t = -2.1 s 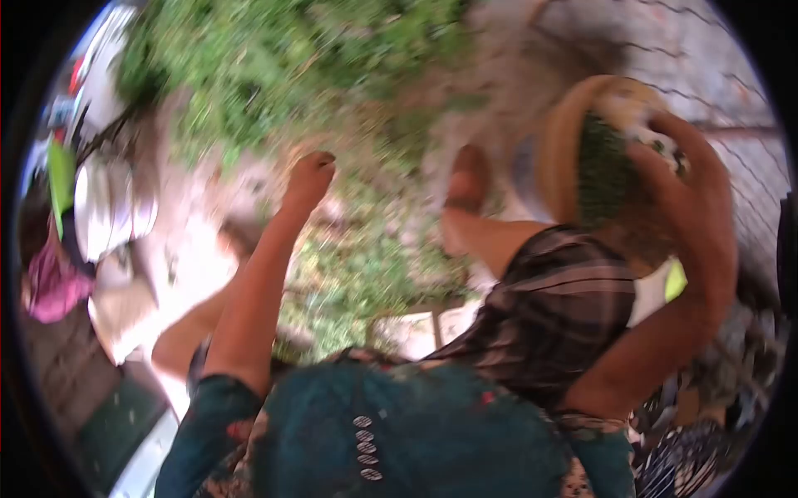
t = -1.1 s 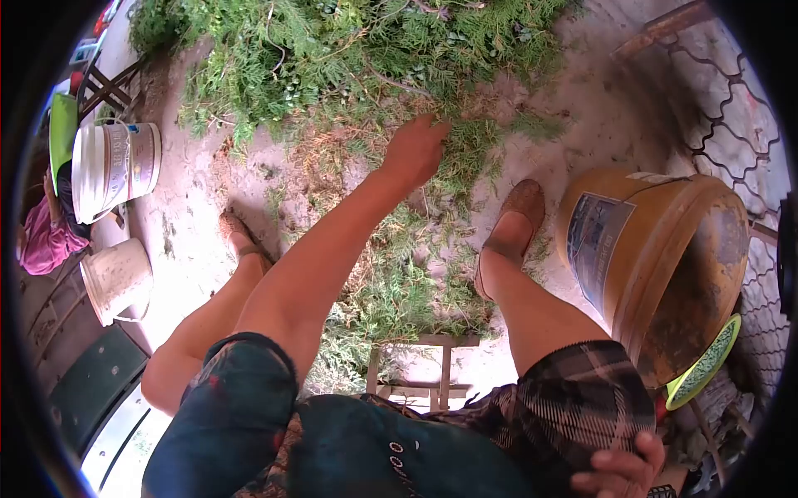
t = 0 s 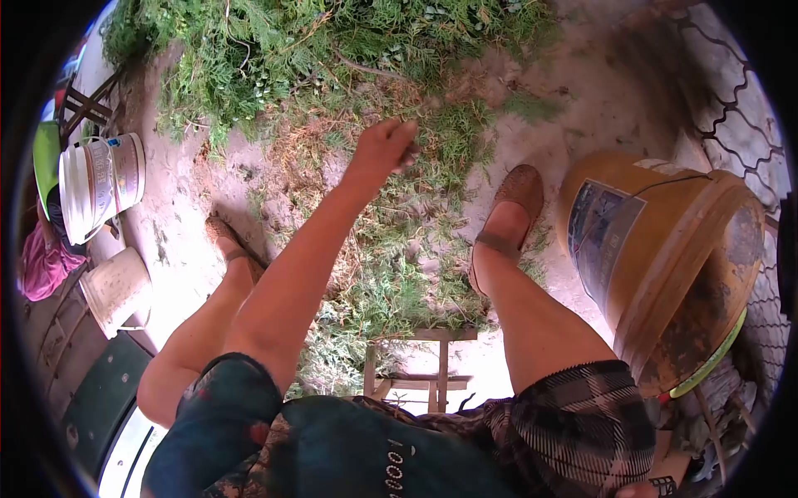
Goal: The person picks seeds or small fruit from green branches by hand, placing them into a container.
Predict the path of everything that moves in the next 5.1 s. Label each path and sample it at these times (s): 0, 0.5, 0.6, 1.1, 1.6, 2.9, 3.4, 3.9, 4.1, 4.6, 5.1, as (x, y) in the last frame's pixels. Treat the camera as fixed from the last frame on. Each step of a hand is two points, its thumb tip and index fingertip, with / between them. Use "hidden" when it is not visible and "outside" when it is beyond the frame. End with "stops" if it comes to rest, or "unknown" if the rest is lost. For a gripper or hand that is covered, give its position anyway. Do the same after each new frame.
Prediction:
left hand: (416, 138)/(415, 137) (682, 262)/(699, 197) (619, 168)/(623, 120) (355, 292)/(360, 267) (358, 215)/(345, 172) unknown

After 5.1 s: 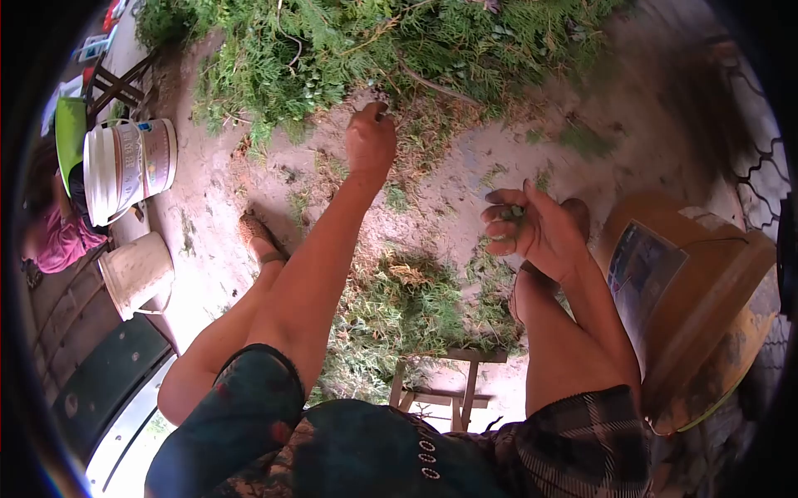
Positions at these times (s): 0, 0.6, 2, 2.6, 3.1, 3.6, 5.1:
handful of small green seed cones: (505, 214) hidden (510, 220) (478, 174) (503, 198) (501, 201) (509, 190)
left hand: (388, 115)/(387, 109) (515, 236)/(512, 229) (379, 126)/(393, 119) (456, 164)/(476, 164) (448, 199)/(450, 189) (412, 96)/(397, 84) (489, 196)/(482, 191)
right hand: (527, 185)/(495, 201) (526, 198)/(496, 207) (507, 197)/(505, 213) (469, 180)/(471, 159) (504, 181)/(494, 179) (511, 185)/(498, 190) (496, 185)/(495, 181)

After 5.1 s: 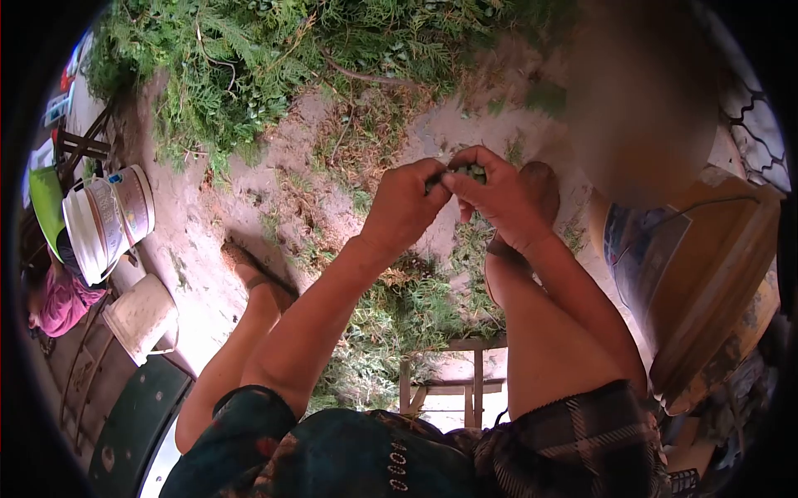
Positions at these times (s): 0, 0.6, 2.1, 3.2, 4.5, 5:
handful of small green seed cones: (471, 174) (468, 113) hidden (456, 169) (452, 189) (472, 183)
small green cypress sprig: hidden hidden (363, 87) (369, 132) (351, 146) (427, 280)
left hand: (451, 184)/(444, 179) (397, 162)/(415, 150) (355, 121)/(347, 116) (365, 192)/(367, 188) (334, 166)/(335, 179) (397, 227)/(401, 219)
right hand: (454, 173)/(455, 166) (466, 118)/(468, 106) (443, 161)/(444, 149) (448, 143)/(446, 152) (431, 157)/(427, 163) (456, 145)/(449, 149)

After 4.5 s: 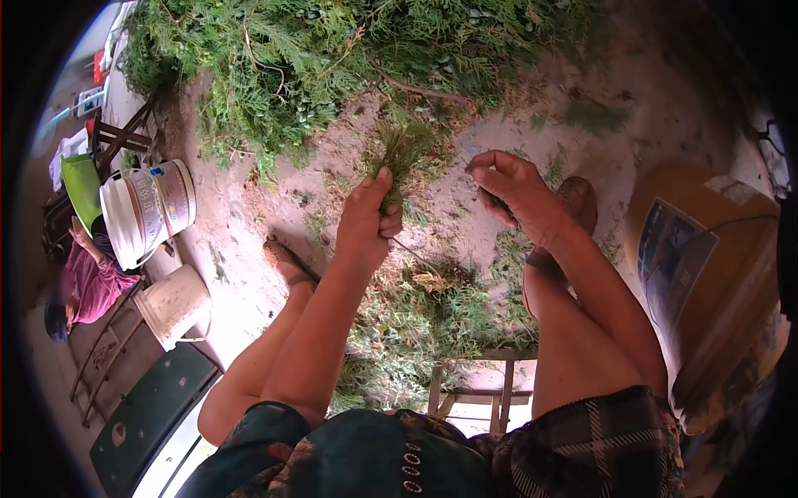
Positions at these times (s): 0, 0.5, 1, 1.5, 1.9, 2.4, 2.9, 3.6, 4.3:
handful of small green seed cones: (496, 200) (515, 196) (503, 200) (499, 209) (503, 205) (496, 205) (507, 208) (511, 207) (514, 207)
small green cypress sprig: (398, 154) (466, 288) (480, 308) stops
left hand: (384, 173)/(385, 186) (442, 235)/(446, 227) (430, 169)/(422, 157) (377, 143)/(373, 140) (350, 121)/(344, 116) (360, 119)/(357, 115) (419, 123)/(409, 110) (402, 117)/(400, 116) (417, 123)/(412, 115)
right hand: (478, 169)/(473, 175) (501, 159)/(494, 162) (495, 161)/(479, 182) (486, 183)/(488, 201) (491, 178)/(492, 194) (492, 179)/(480, 192) (498, 180)/(493, 198) (502, 178)/(498, 194) (506, 177)/(502, 193)

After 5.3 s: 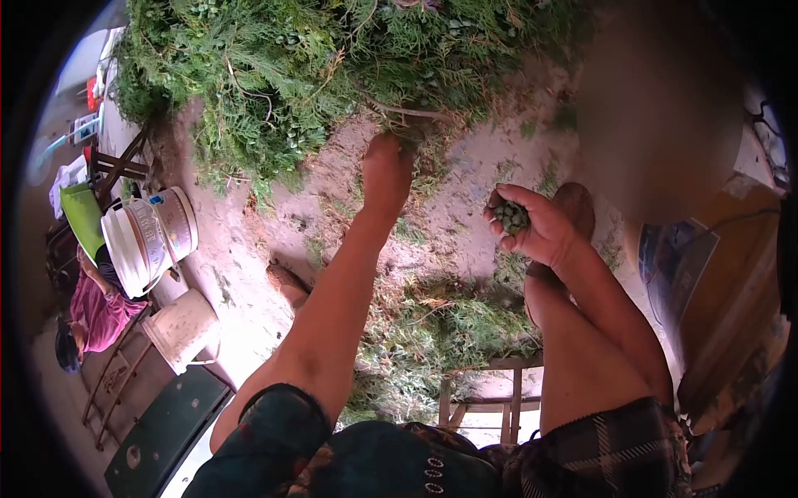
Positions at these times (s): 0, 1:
left hand: (407, 149)/(397, 137) (395, 172)/(391, 159)

